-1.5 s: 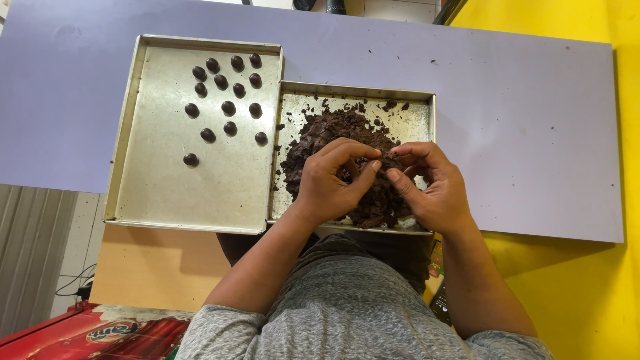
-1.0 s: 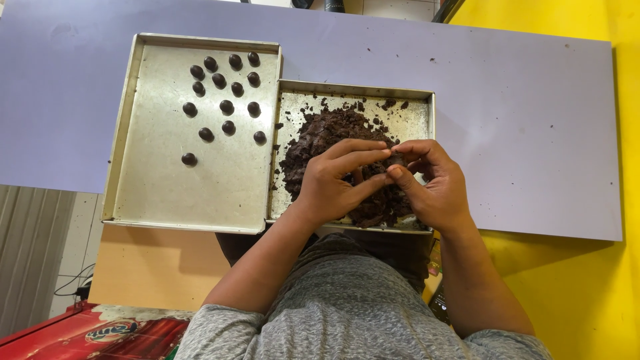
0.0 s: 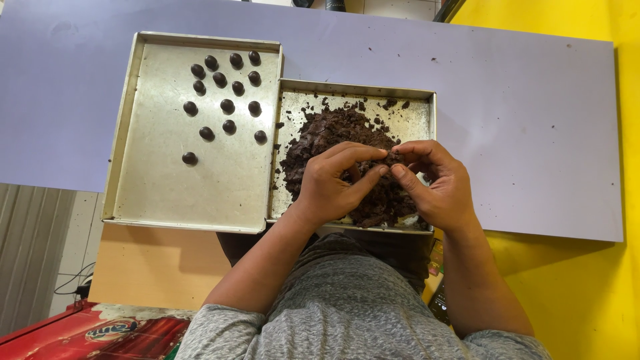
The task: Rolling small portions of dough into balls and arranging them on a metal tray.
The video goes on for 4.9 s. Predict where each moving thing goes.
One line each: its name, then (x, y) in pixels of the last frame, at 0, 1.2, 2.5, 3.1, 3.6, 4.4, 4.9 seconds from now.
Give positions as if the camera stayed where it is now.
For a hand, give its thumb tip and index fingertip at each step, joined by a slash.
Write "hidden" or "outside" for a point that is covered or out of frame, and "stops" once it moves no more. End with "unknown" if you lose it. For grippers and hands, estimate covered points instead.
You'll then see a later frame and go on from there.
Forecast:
small dark chocolate dough ball: (393, 160) (399, 164) hidden (386, 173) (389, 172) (394, 170) (399, 168)
left hand: (379, 165)/(386, 151) (383, 167)/(385, 161) (395, 177)/(399, 149) (389, 175)/(396, 155) (394, 172)/(401, 158) (389, 177)/(390, 164) (390, 174)/(395, 163)
right hand: (394, 165)/(398, 148) (398, 165)/(401, 154) (398, 162)/(403, 152) (399, 170)/(392, 146) (397, 168)/(394, 146) (398, 175)/(399, 161) (405, 175)/(400, 153)

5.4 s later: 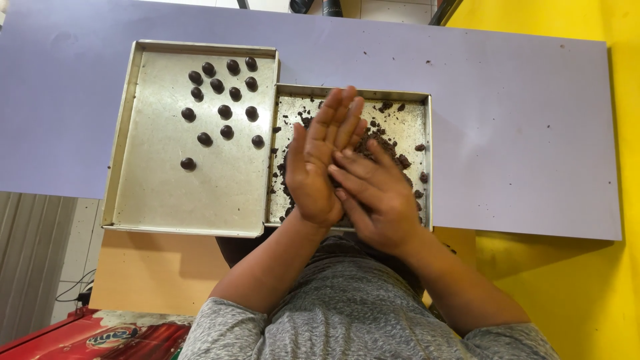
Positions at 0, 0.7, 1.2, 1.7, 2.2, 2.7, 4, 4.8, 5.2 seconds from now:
left hand: (295, 131)/(336, 90) (295, 122)/(345, 85) (283, 118)/(341, 93) (276, 122)/(332, 90) (303, 125)/(364, 98) (298, 110)/(353, 80) (277, 92)/(327, 52) (269, 91)/(321, 48) (279, 92)/(332, 53)
right hand: (336, 192)/(327, 171) (316, 220)/(314, 160) (323, 223)/(314, 166) (324, 222)/(319, 175) (342, 223)/(334, 179) (358, 174)/(341, 142) (353, 157)/(332, 127) (354, 185)/(327, 156) (350, 191)/(319, 155)

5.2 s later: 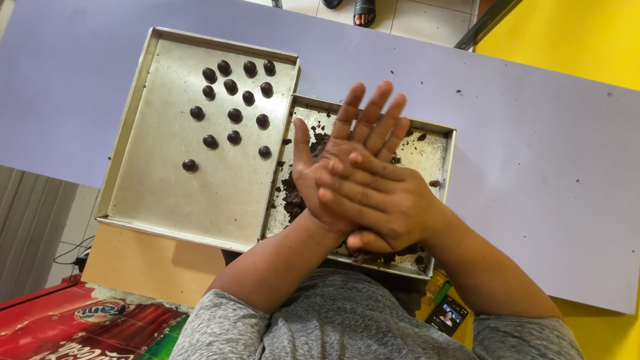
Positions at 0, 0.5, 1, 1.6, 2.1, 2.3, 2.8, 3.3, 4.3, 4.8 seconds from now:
left hand: (294, 115)/(357, 81) (290, 116)/(354, 81) (292, 118)/(357, 82) (291, 122)/(360, 88) (273, 125)/(331, 83) (287, 123)/(350, 87) (283, 121)/(345, 81) (275, 125)/(335, 86) (291, 123)/(357, 90) (283, 127)/(345, 89)
right hand: (353, 239)/(326, 192) (371, 205)/(349, 173) (365, 223)/(340, 184) (366, 215)/(342, 171) (381, 209)/(354, 180) (344, 246)/(321, 205) (352, 225)/(326, 176) (362, 200)/(340, 165) (355, 233)/(330, 188) (362, 200)/(342, 167)

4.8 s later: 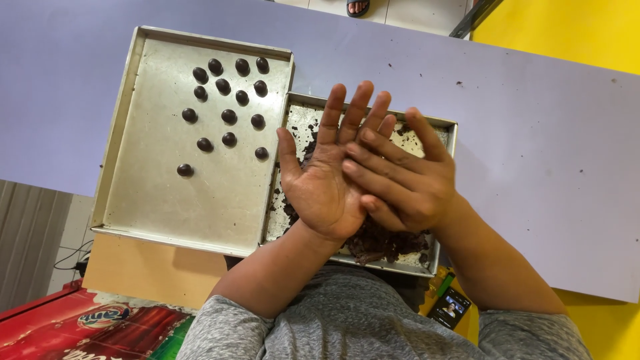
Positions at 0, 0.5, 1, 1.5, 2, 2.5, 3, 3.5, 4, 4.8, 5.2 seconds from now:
left hand: (280, 130)/(343, 87) (282, 126)/(346, 87) (283, 126)/(350, 86) (281, 128)/(346, 86) (283, 126)/(348, 83) (276, 129)/(334, 81) (290, 127)/(353, 86) (273, 130)/(335, 81) (261, 130)/(306, 74) (284, 121)/(348, 81) (281, 124)/(344, 82)
right hand: (364, 205)/(343, 171) (362, 230)/(336, 195) (358, 217)/(334, 172) (366, 228)/(335, 193) (354, 229)/(324, 191) (369, 209)/(346, 178) (355, 250)/(325, 205) (365, 217)/(341, 169) (362, 230)/(337, 182) (352, 255)/(325, 208) (360, 233)/(340, 187)

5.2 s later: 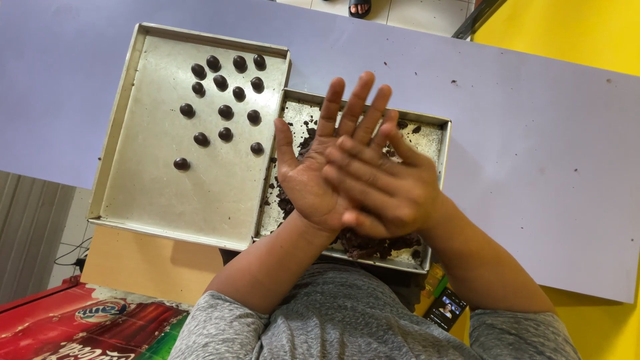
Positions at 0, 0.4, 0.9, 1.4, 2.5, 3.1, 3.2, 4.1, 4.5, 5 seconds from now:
left hand: (274, 117)/(335, 77) (275, 117)/(339, 76) (270, 122)/(330, 76) (274, 122)/(336, 79) (266, 126)/(325, 82) (270, 126)/(332, 85) (266, 128)/(326, 83) (265, 127)/(323, 82) (278, 126)/(344, 86) (278, 123)/(347, 84)
right hand: (348, 224)/(329, 179) (343, 226)/(319, 182) (382, 224)/(346, 167) (355, 240)/(327, 195) (372, 211)/(346, 178) (357, 220)/(332, 187) (363, 206)/(341, 177) (371, 200)/(351, 161) (359, 204)/(338, 151) (362, 220)/(335, 155)

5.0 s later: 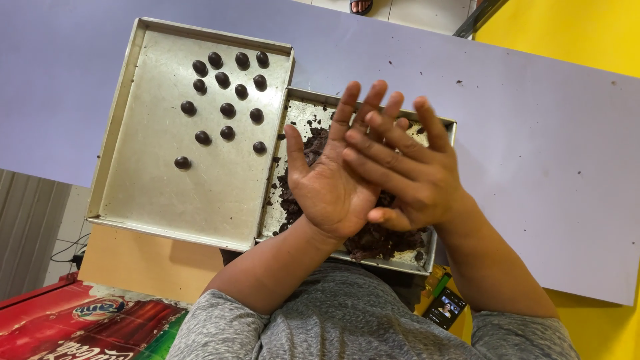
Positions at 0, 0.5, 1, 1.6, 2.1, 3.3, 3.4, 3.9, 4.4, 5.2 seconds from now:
small dark chocolate dough ball: hidden hidden hidden hidden (207, 198) (192, 85) (184, 87) (177, 64) (180, 69) (187, 82)
left hand: (286, 123)/(356, 83) (297, 122)/(365, 91) (357, 173)/(364, 184) (257, 203)/(249, 221) (219, 213)/(215, 218) (191, 97)/(194, 78) (187, 101)/(185, 80) (176, 75)/(181, 63) (242, 65)/(232, 47) (397, 169)/(394, 162)
right hand: (371, 223)/(344, 156) (357, 239)/(330, 160) (439, 204)/(408, 149) (457, 183)/(423, 142) (438, 170)/(408, 142) (430, 138)/(405, 127) (430, 139)/(405, 128) (428, 140)/(405, 132) (359, 200)/(346, 158) (376, 200)/(386, 178)

